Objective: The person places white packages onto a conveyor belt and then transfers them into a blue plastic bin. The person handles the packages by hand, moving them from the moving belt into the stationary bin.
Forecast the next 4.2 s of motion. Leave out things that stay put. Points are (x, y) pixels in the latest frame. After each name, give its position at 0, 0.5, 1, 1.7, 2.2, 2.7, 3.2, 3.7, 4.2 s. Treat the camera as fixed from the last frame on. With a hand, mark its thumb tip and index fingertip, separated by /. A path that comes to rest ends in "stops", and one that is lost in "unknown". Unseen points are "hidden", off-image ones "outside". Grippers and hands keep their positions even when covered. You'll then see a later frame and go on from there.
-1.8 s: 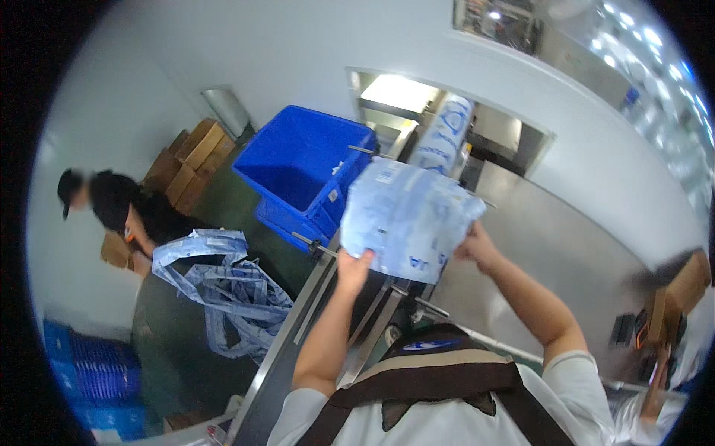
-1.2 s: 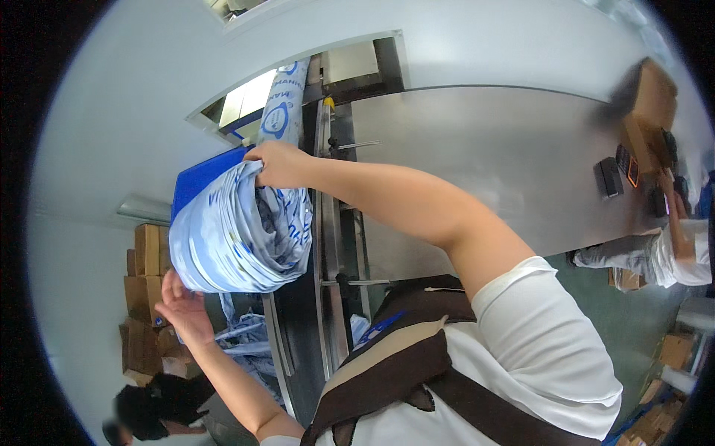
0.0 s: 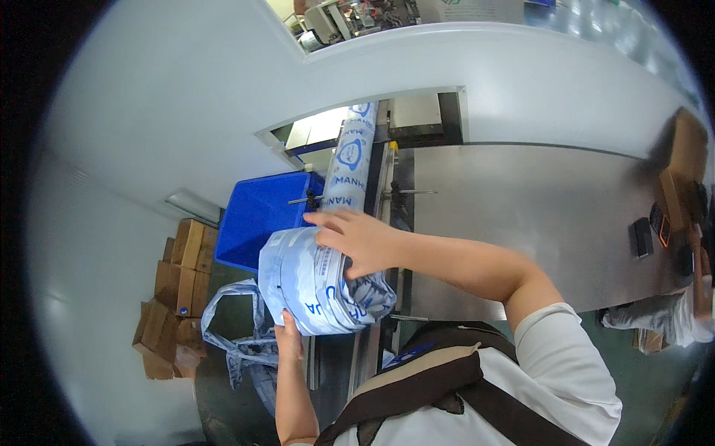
roll of blue-and-white packaging film: (324, 281) (329, 320) outside outside outside (199, 313) (202, 175) (275, 218) (275, 218)
left hand: (280, 308)/(282, 301) (289, 325)/(288, 327) outside (291, 440)/outside (318, 431)/(300, 436) (157, 322)/(133, 350) (242, 224)/(228, 208) (325, 327)/(320, 323) (395, 313)/(392, 307)
right hand: (340, 270)/(318, 241) (378, 252)/(341, 215) (369, 247)/(326, 236) (368, 277)/(321, 273) (367, 285)/(325, 289) (307, 231)/(268, 173) (218, 178)/(191, 153) (355, 187)/(348, 177) (439, 210)/(439, 199)

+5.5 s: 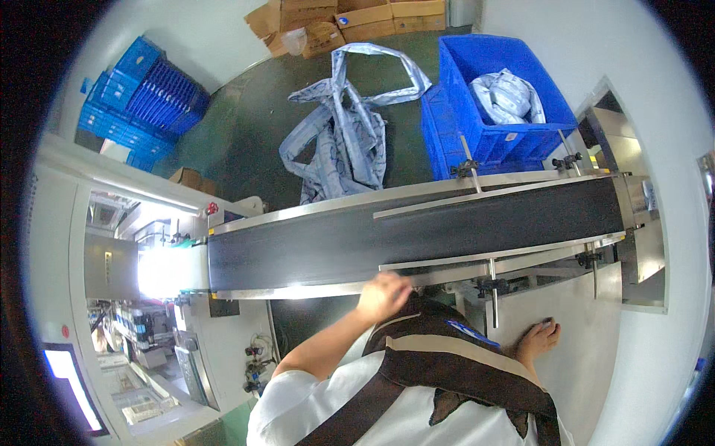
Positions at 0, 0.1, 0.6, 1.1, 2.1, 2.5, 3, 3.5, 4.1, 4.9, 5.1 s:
white package with blue logo: hidden hidden hidden hidden (671, 232) (671, 232) (671, 232) (562, 218) (543, 60) hidden hidden
white package with blue logo: hidden hidden hidden hidden hidden hidden (670, 209) (670, 209) (625, 204) (652, 152) (657, 90)
left hand: (406, 290)/(405, 285) (385, 254)/(383, 249) (378, 219)/(374, 212) (400, 232)/(391, 208) (402, 243)/(396, 215) (401, 241)/(394, 214) (516, 242)/(523, 212) (522, 214)/(531, 182) (577, 222)/(574, 180) (510, 157)/(518, 119) (557, 106)/(558, 72)
right hand: (542, 325)/(554, 319) (541, 325)/(554, 318) (542, 325)/(555, 318) (536, 326)/(550, 320) (529, 321)/(542, 316) (528, 319)/(541, 314) (528, 322)/(542, 316) stops

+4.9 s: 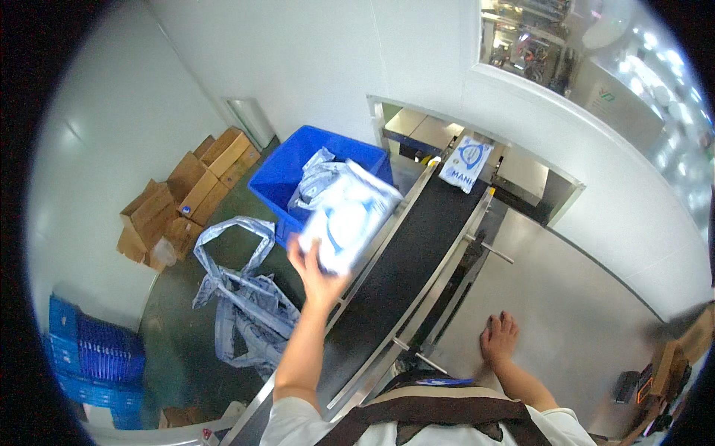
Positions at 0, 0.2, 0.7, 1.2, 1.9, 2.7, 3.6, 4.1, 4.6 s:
white package with blue logo: (347, 217) (305, 156) hidden hidden hidden hidden hidden hidden hidden
white package with blue logo: (466, 163) (466, 163) (466, 163) (377, 280) (335, 164) hidden hidden hidden hidden
white package with blue logo: hidden hidden (469, 159) (469, 159) (469, 159) (335, 154) hidden hidden hidden
white package with blue logo: hidden hidden hidden hidden (497, 156) (497, 156) (423, 242) (335, 149) hidden
white package with blue logo: hidden hidden hidden hidden hidden hidden (476, 156) (476, 156) (426, 232)
left hand: (338, 263)/(312, 238) (331, 193)/(307, 170) (397, 239)/(387, 230) (403, 305)/(392, 265) (368, 200)/(348, 176) (337, 189)/(313, 153) (382, 249)/(389, 242) (286, 187)/(288, 168) (435, 253)/(415, 216)

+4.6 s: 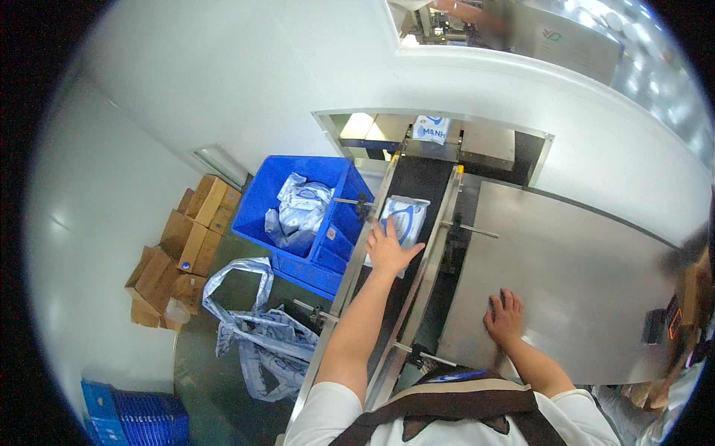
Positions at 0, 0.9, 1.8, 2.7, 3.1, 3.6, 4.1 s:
white package with blue logo: (399, 231) (294, 196) hidden hidden hidden hidden hidden
white package with blue logo: (431, 129) (431, 129) (246, 159) hidden hidden hidden hidden
white package with blue logo: hidden (435, 131) (435, 131) (382, 233) (265, 167) hidden hidden
white package with blue logo: hidden hidden hidden (437, 136) (437, 136) (427, 193) (287, 170)
left hand: (416, 248)/(386, 217) (323, 204)/(313, 199) (257, 202)/(275, 200) (329, 251)/(349, 237) (308, 198)/(321, 198) (422, 218)/(395, 192) (257, 218)/(281, 205)

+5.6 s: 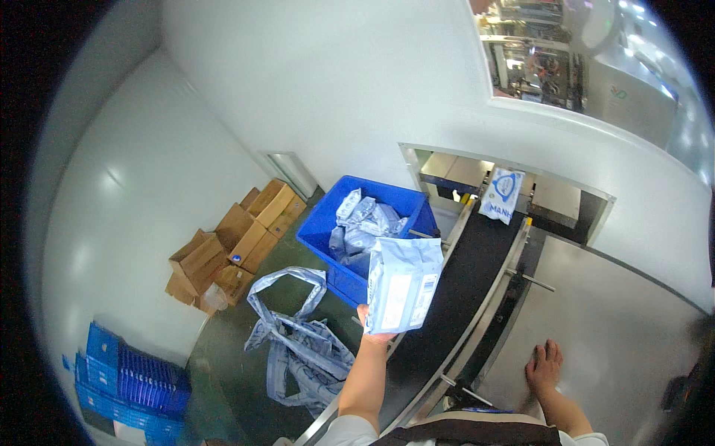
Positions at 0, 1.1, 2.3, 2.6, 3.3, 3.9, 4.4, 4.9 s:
white package with blue logo: (502, 195) (451, 297) hidden hidden hidden hidden hidden hidden
white package with blue logo: hidden (510, 183) (463, 281) (365, 203) hidden hidden hidden hidden
white package with blue logo: hidden hidden hidden hidden (523, 199) (523, 199) (494, 240) (457, 293)
left hand: (367, 306)/(392, 278) (429, 305)/(433, 292) (447, 285)/(441, 270) (339, 264)/(351, 259) (464, 342)/(465, 338) (472, 323)/(474, 320) (482, 274)/(467, 252) (436, 303)/(429, 284)

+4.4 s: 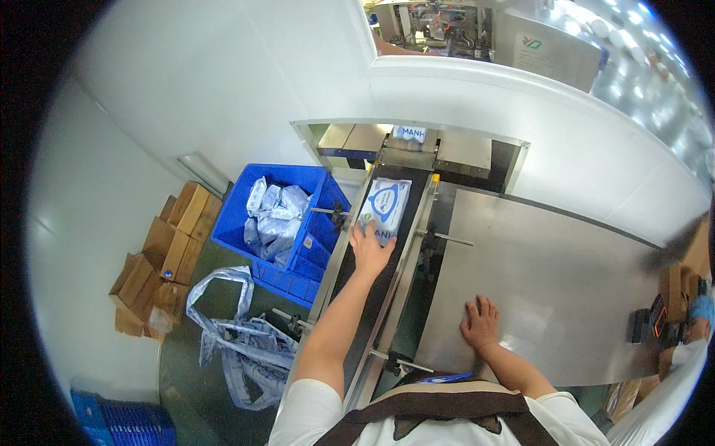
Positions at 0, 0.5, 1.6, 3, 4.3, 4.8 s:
white package with blue logo: (383, 209) (356, 270) (291, 200) hidden hidden hidden
white package with blue logo: (409, 134) (409, 134) (372, 252) (240, 271) hidden hidden
white package with blue logo: hidden hidden (407, 140) (407, 140) (252, 217) hidden
left hand: (392, 241)/(371, 222) (348, 280)/(338, 262) (376, 279)/(347, 253) (244, 299)/(268, 263) (209, 270)/(239, 228) (354, 268)/(358, 267)
right hand: (467, 321)/(470, 305) (465, 320)/(468, 304) (469, 320)/(472, 304) (388, 345)/(384, 307) (450, 336)/(448, 328) (462, 345)/(479, 311)

